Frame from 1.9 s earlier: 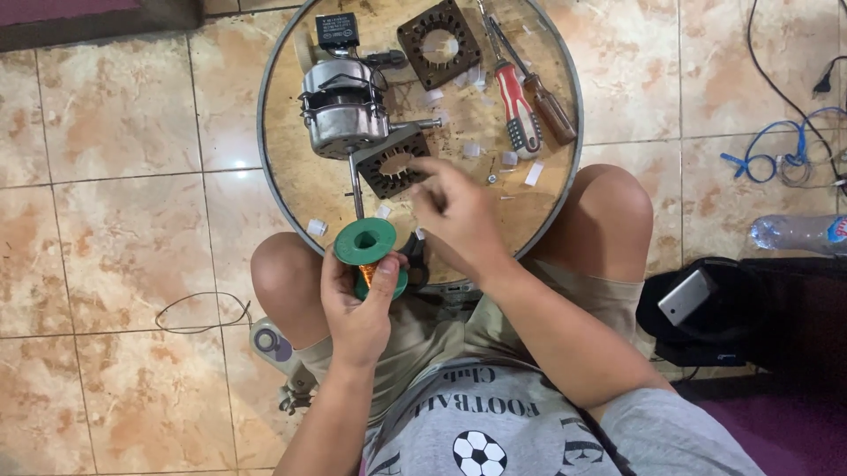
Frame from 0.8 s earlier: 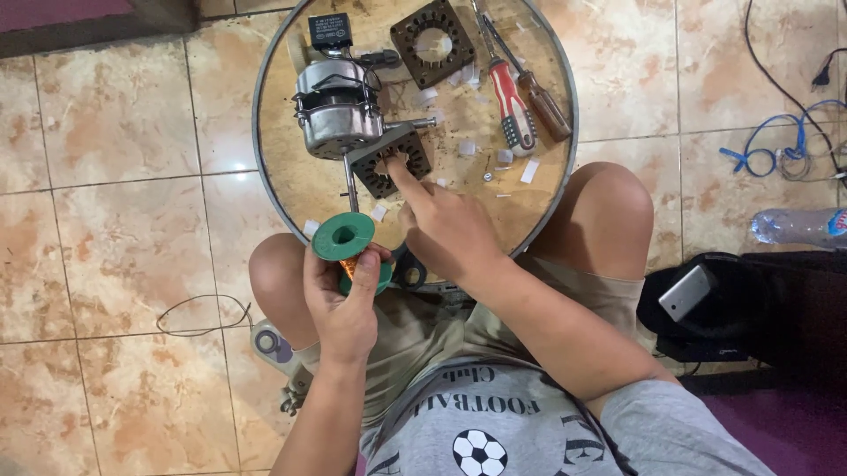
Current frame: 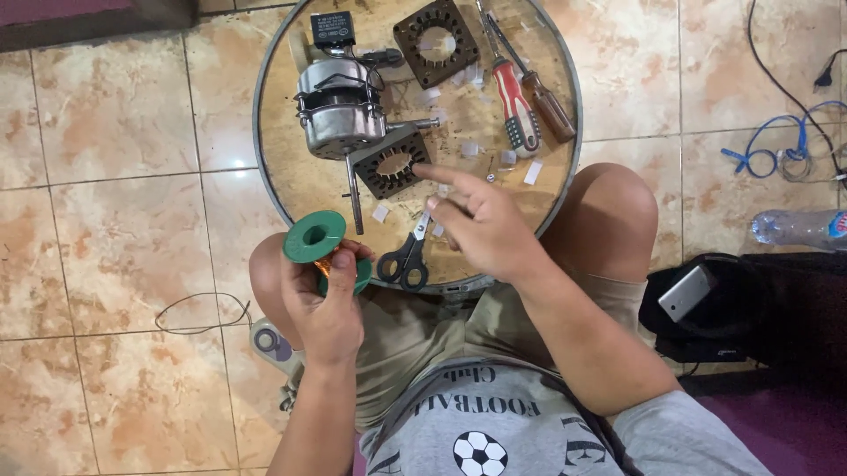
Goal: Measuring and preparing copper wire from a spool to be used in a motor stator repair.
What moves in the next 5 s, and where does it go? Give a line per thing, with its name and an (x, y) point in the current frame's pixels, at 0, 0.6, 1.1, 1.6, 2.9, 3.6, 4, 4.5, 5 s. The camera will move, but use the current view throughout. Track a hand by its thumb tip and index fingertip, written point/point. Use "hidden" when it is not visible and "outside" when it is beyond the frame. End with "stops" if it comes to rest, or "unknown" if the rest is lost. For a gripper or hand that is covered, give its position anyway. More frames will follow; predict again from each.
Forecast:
green spool of copper wire: (326, 254) (331, 255) (330, 262) (374, 239) (397, 223) (433, 267) (420, 245) (404, 237) (403, 233)
left hand: (344, 252)/(331, 239) (351, 255)/(339, 240) (342, 263)/(334, 245) (364, 261)/(368, 242) (400, 231)/(382, 206) (445, 285)/(426, 253) (407, 248)/(416, 218) (428, 245)/(407, 222) (424, 238)/(398, 213)
right hand: (436, 204)/(418, 175) (430, 211)/(415, 169) (509, 164)/(497, 149) (492, 128)/(485, 115) (443, 188)/(435, 171) (419, 185)/(413, 169) (426, 184)/(417, 166) (411, 189)/(400, 166) (408, 187)/(399, 169)

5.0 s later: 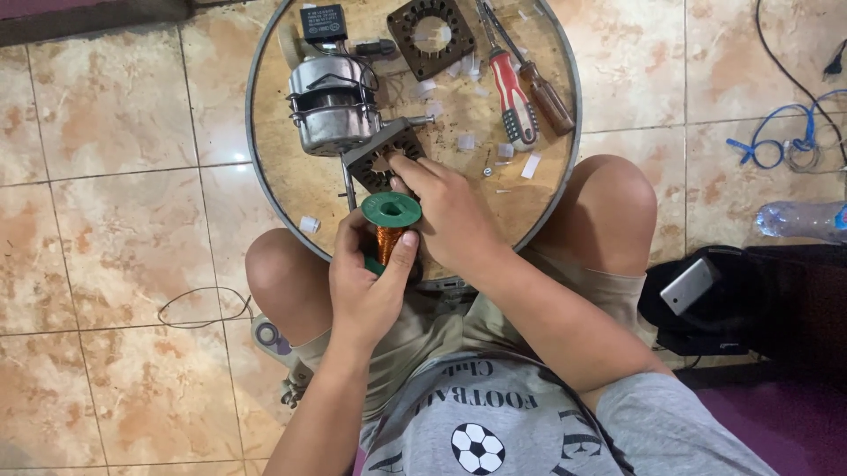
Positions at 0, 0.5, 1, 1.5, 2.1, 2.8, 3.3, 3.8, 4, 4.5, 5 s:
green spool of copper wire: (390, 231) (374, 238) (355, 247) (346, 245) (355, 241) (321, 236) (308, 238) (285, 239) (292, 239) (298, 233) (303, 234)
left hand: (412, 237)/(386, 212) (398, 244)/(375, 220) (373, 253)/(358, 232) (363, 251)/(351, 230) (372, 247)/(355, 224) (336, 240)/(328, 221) (324, 240)/(313, 221) (296, 240)/(289, 219) (302, 240)/(294, 221) (310, 235)/(305, 215) (314, 235)/(310, 218)
right hand: (394, 186)/(385, 167) (425, 191)/(406, 160) (433, 180)/(415, 148) (409, 178)/(392, 155) (405, 177)/(387, 156) (433, 154)/(425, 138) (398, 186)/(387, 156) (436, 172)/(435, 145) (435, 161)/(422, 139) (395, 174)/(379, 154) (401, 178)/(383, 161)

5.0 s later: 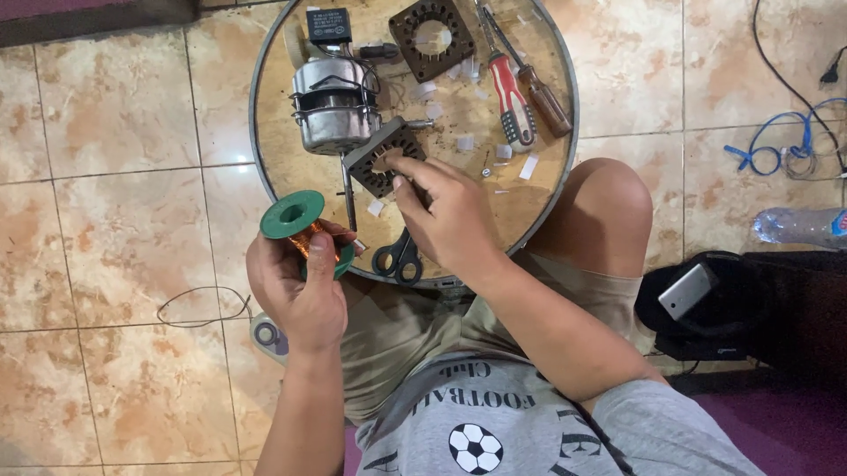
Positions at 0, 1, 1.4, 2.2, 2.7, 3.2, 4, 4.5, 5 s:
green spool of copper wire: (306, 233) (335, 206) (328, 202) (350, 215) (344, 171) (385, 227) (388, 250) (394, 243) (382, 248)
left hand: (317, 233)/(313, 216) (353, 212)/(336, 182) (347, 206)/(330, 178) (326, 241)/(340, 241) (343, 184)/(326, 141) (387, 237)/(375, 193) (408, 257)/(383, 232) (409, 248)/(388, 230) (382, 254)/(389, 235)
right hand: (403, 178)/(385, 161) (406, 180)/(402, 159) (442, 175)/(429, 159) (448, 130)/(440, 111) (424, 168)/(416, 151) (416, 171)/(412, 154) (391, 192)/(380, 168) (396, 181)/(380, 167) (425, 181)/(424, 151)

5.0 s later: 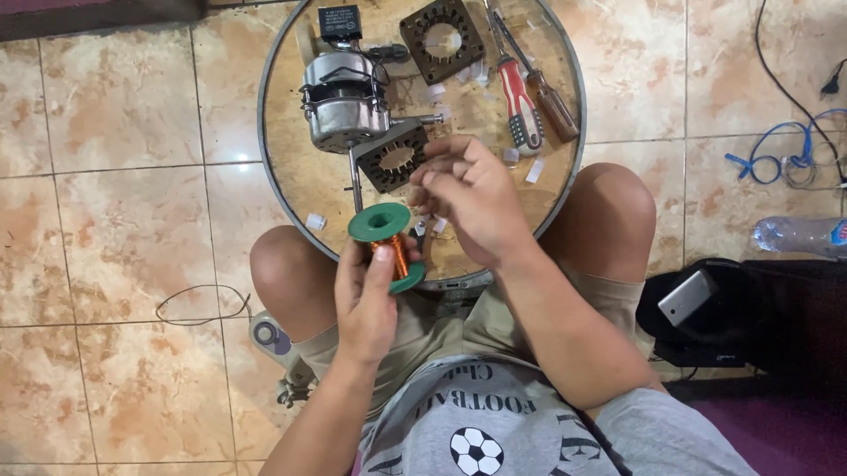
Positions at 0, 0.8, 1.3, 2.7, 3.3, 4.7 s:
green spool of copper wire: (386, 245) (360, 240) (362, 242) (377, 248) (360, 240) (375, 279)
left hand: (386, 250)/(393, 232) (371, 241)/(362, 223) (359, 242)/(362, 221) (404, 246)/(374, 241) (377, 242)/(349, 226) (391, 298)/(390, 253)
right hand: (430, 179)/(429, 149) (400, 189)/(387, 159) (437, 172)/(438, 145) (393, 179)/(393, 155) (402, 192)/(388, 164) (452, 153)/(440, 130)

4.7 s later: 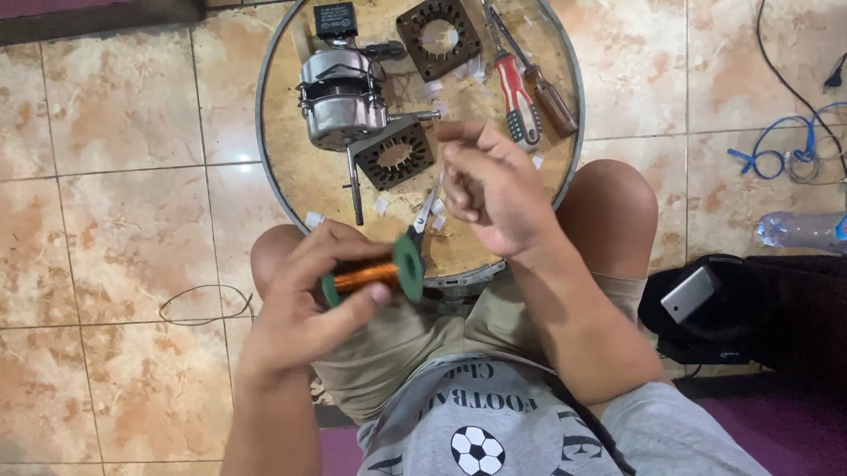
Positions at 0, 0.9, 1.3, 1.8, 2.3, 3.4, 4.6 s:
green spool of copper wire: (372, 276) (368, 217) (387, 236) (398, 233) (395, 229) (360, 248) (314, 253)
left hand: (388, 295)/(387, 250) (365, 223)/(355, 196) (395, 252)/(377, 218) (403, 245)/(396, 211) (398, 241)/(391, 210) (378, 250)/(363, 240) (325, 249)/(313, 236)
right hand: (450, 150)/(438, 127) (406, 170)/(403, 153) (397, 178)/(381, 151) (407, 171)/(387, 154) (408, 165)/(392, 151) (406, 171)/(392, 147) (412, 173)/(394, 148)

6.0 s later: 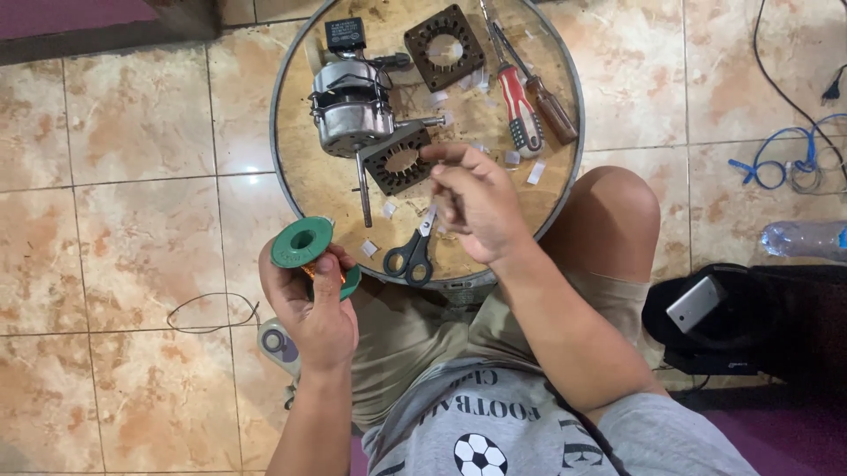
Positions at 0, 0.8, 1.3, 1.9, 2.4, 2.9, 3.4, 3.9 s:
green spool of copper wire: (314, 258) (326, 262) (307, 258) (324, 260) (311, 258) (352, 299) (320, 148) (366, 268)
left hand: (325, 253)/(312, 241) (338, 258)/(323, 249) (321, 264)/(304, 244) (335, 254)/(320, 245) (301, 263)/(303, 241) (341, 304)/(340, 295) (306, 159)/(284, 140) (349, 295)/(398, 234)
right hand: (437, 170)/(425, 150) (414, 191)/(395, 170) (461, 169)/(456, 156) (421, 196)/(399, 171) (479, 156)/(472, 138) (468, 120)/(461, 101) (438, 164)/(431, 144) (450, 139)/(446, 124)

